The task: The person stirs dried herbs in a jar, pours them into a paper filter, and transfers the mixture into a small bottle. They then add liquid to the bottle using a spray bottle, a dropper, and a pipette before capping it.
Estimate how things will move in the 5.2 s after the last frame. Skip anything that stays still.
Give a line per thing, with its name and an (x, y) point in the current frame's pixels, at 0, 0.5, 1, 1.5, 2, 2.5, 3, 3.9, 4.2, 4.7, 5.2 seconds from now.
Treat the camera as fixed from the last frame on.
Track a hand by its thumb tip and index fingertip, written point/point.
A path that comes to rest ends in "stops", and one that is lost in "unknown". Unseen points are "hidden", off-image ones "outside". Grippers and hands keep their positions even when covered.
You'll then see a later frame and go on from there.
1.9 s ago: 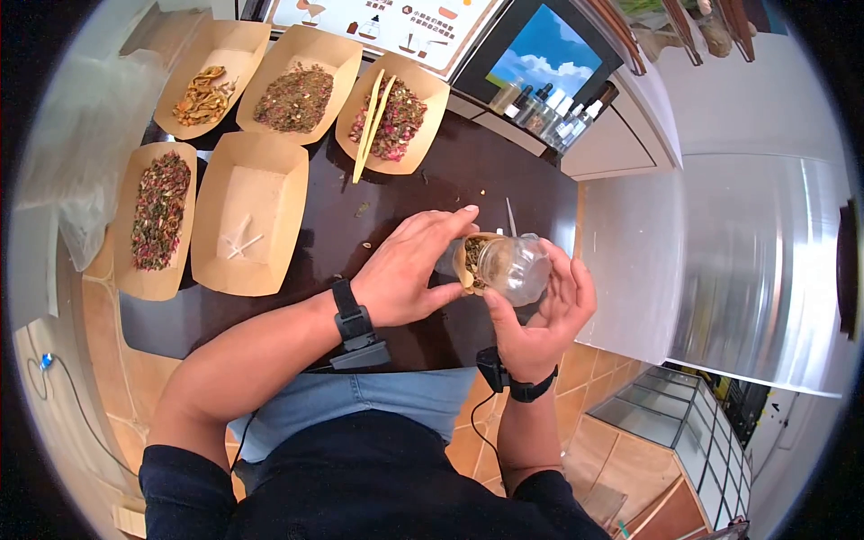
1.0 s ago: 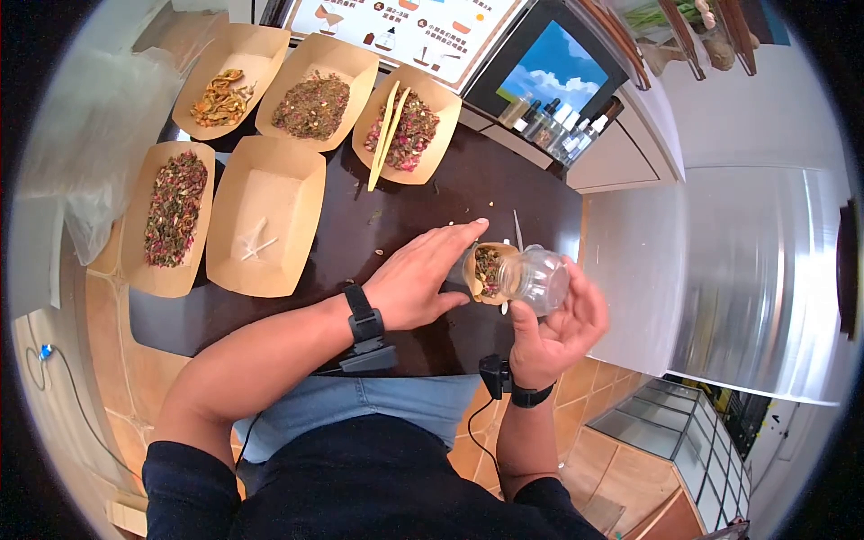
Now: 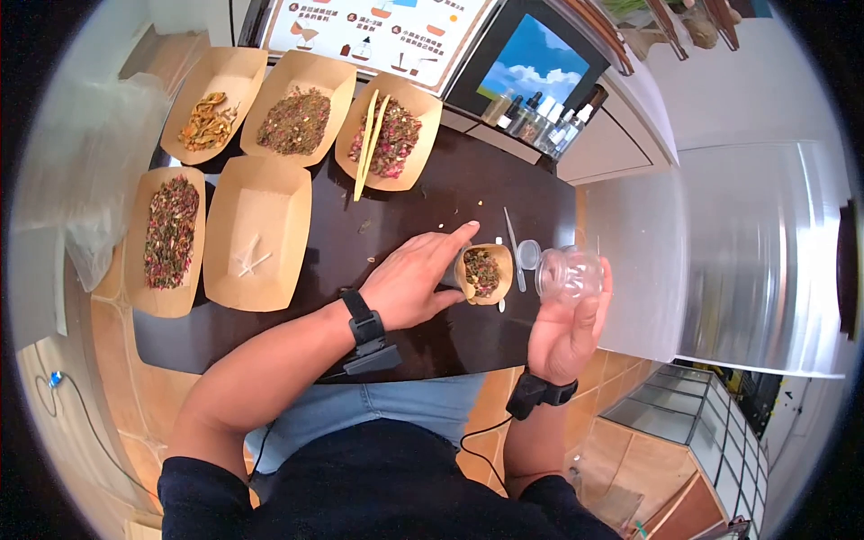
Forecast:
clear round jar: (568, 277) (565, 280) (564, 282) (565, 281) (487, 292) (467, 297) (482, 304) (482, 304) (482, 307) (473, 300) (467, 290)
round translucent jar lid: (528, 254) (528, 254) (528, 254) (528, 254) (528, 254) (528, 254) (528, 254) (547, 277) (529, 296) (487, 300) (475, 284)
plastic cup with herb-filled paper filter: (482, 273) (473, 252) (474, 252) (476, 249) (444, 225) stops
left hand: (454, 291)/(476, 222) (457, 279)/(461, 212) (457, 282)/(462, 210) (454, 282)/(459, 199) (438, 257)/(438, 186) (444, 262)/(443, 197) (379, 284)/(392, 279) (462, 334)/(477, 268) (477, 343)/(497, 260) (473, 328)/(486, 256) (474, 323)/(481, 262)
right hand: (598, 307)/(605, 260) (597, 298)/(583, 265) (593, 298)/(580, 268) (597, 297)/(582, 266) (521, 278)/(499, 279) (497, 268)/(483, 304) (523, 288)/(512, 299) (548, 297)/(567, 266) (526, 315)/(548, 294) (480, 329)/(500, 320) (469, 321)/(488, 303)

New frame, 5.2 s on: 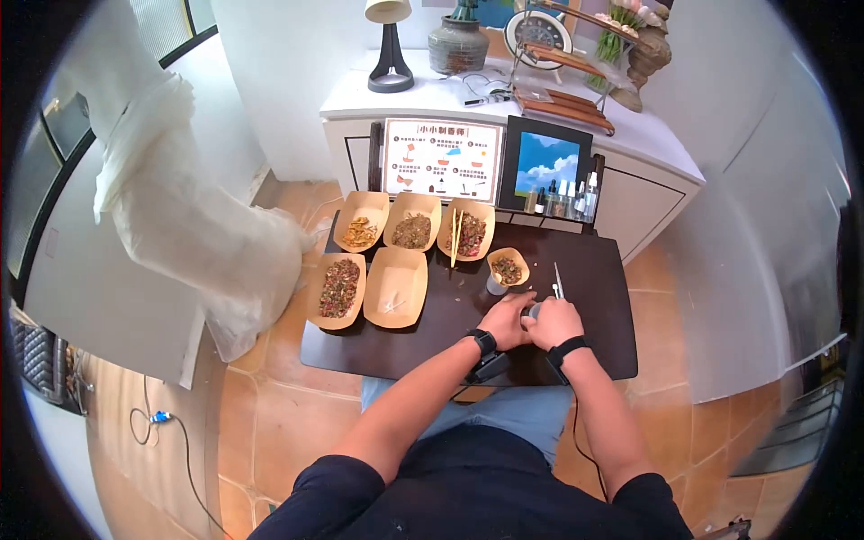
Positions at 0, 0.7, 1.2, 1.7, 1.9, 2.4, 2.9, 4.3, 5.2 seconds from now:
clear round jar: (531, 315) (532, 318) (533, 320) (534, 319) (535, 318) (536, 316) (538, 317) (562, 265) (511, 236)
round translucent jar lid: (536, 310) (539, 314) (541, 316) (543, 314) (543, 315) (544, 315) (544, 316) (566, 259) (513, 230)
left hand: (537, 333)/(533, 291) (539, 327)/(535, 306) (539, 334)/(538, 302) (541, 336)/(539, 304) (540, 333)/(538, 300) (540, 336)/(539, 302) (538, 334)/(537, 301) (536, 327)/(534, 304) (535, 323)/(536, 316)
right hand: (526, 322)/(541, 314) (527, 325)/(538, 290) (533, 324)/(543, 302) (534, 321)/(549, 295) (534, 321)/(546, 300) (539, 322)/(550, 298) (532, 323)/(550, 298) (555, 265)/(567, 245) (570, 254)/(575, 247)

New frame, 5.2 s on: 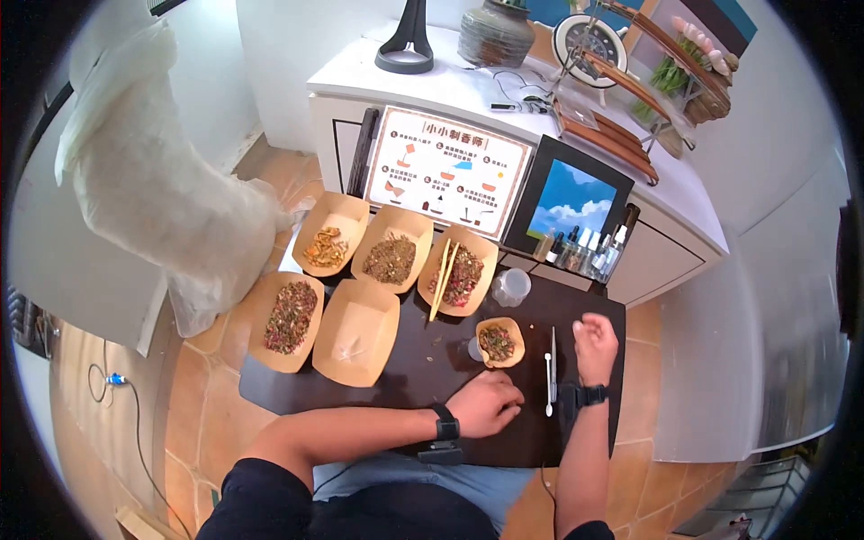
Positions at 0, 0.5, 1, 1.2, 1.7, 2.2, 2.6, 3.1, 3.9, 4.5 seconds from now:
plastic cup with herb-filled paper filter: (497, 343) (497, 343) (497, 343) (497, 343) (497, 343) (497, 343) (497, 343) (497, 343) (526, 325) (522, 319)
left hand: (516, 408)/(519, 400) (512, 415)/(498, 414) (506, 419)/(497, 418) (505, 419)/(496, 419) (504, 416)/(492, 416) (505, 414)/(492, 415) (505, 410)/(494, 408) (499, 422)/(494, 420) stops
right hand: (576, 326)/(584, 319) (584, 338)/(589, 348) (581, 339)/(587, 347) (579, 339)/(586, 346) (579, 333)/(586, 342) (580, 334)/(585, 342) (579, 334)/(585, 341) (507, 368)/(523, 327) (502, 344)/(517, 325) (496, 333)/(511, 321)

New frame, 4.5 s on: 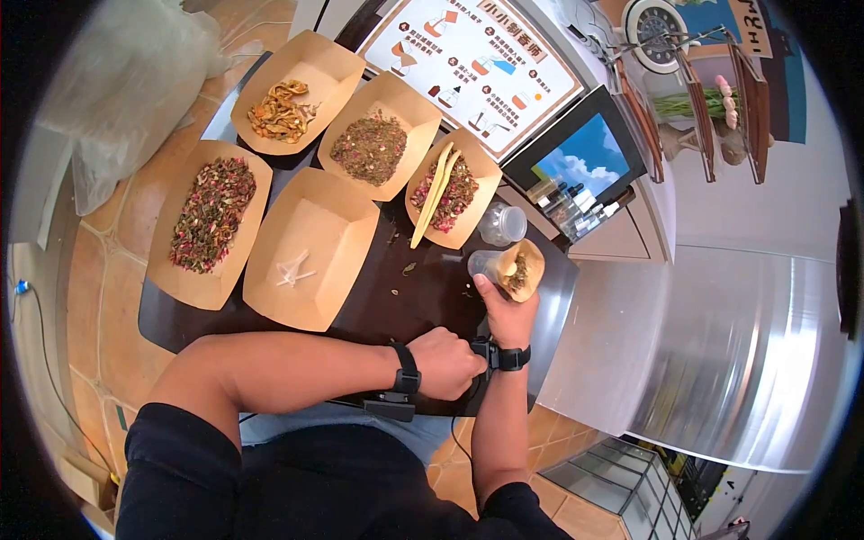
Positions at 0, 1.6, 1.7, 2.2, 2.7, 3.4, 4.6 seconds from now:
right hand: (479, 277)/(496, 266) (487, 282)/(539, 246) (489, 281)/(540, 246) (502, 282)/(553, 247) (506, 321)/(533, 321) (506, 335)/(507, 341) (501, 329)/(501, 332)

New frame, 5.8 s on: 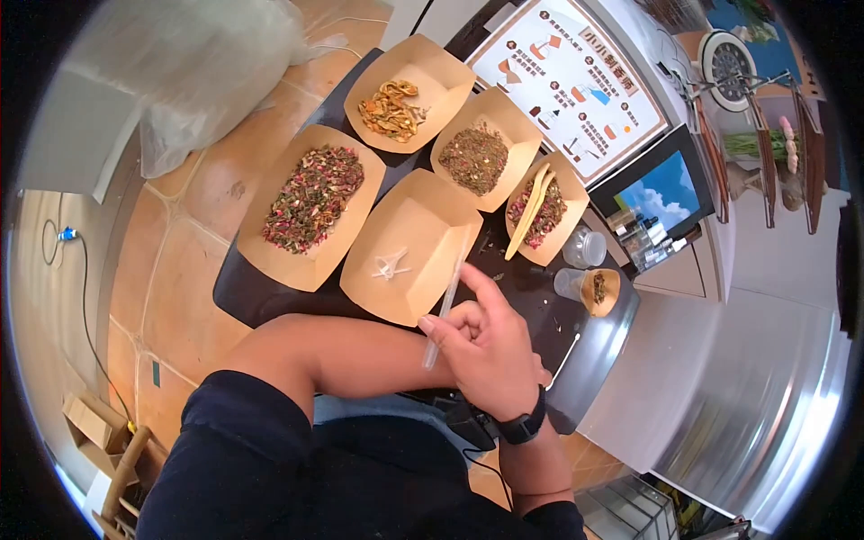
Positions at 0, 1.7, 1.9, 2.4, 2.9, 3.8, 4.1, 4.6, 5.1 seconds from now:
clear plastic pipette: (444, 310) (416, 245) stops
small white stirring spoon: (564, 360) (564, 360) (564, 360) (565, 359) (653, 353) (669, 314) (666, 319) (649, 313) (643, 298)
left hand: (531, 391)/(527, 388) (540, 392)/(552, 372) (530, 386)/(525, 383) (531, 387)/(525, 383) (533, 387)/(527, 383) (553, 354)/(537, 355) (582, 329)/(566, 343) (574, 327)/(557, 340) (575, 320)/(558, 332)
right hand: (431, 321)/(451, 279) (550, 354)/(581, 325) (582, 369)/(608, 357) (561, 376)/(567, 370) (640, 351)/(641, 346) (682, 308)/(683, 301) (678, 314)/(676, 314) (667, 310)/(664, 311) (663, 292)/(658, 296)

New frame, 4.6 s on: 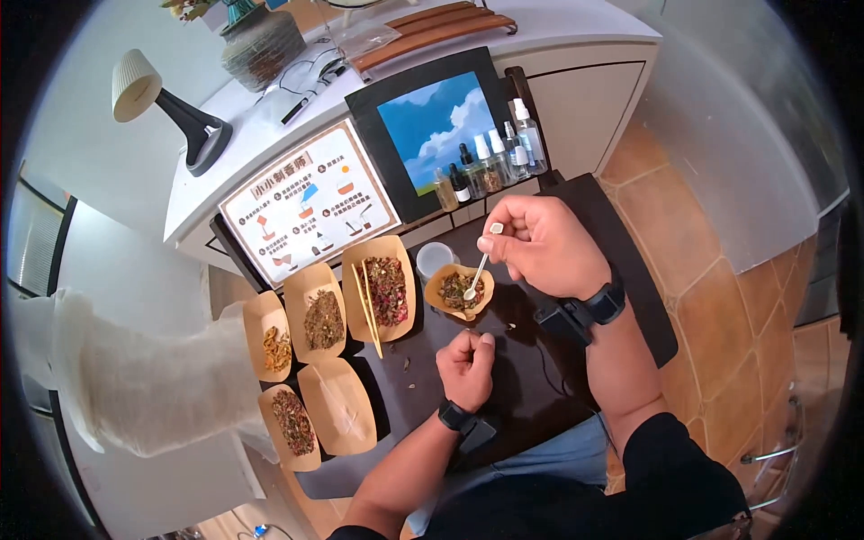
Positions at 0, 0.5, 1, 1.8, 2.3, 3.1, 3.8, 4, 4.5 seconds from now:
small white stirring spoon: (482, 263) (477, 252) (476, 254) (475, 258) (472, 255) (461, 266) (476, 243) (475, 245) (467, 258)
right hand: (484, 239)/(491, 239) (480, 222)/(488, 226) (479, 225)/(491, 228) (477, 232)/(488, 235) (475, 228)/(485, 232) (457, 249)/(469, 248) (472, 230)/(479, 238) (471, 232)/(476, 239) (464, 243)/(467, 245)

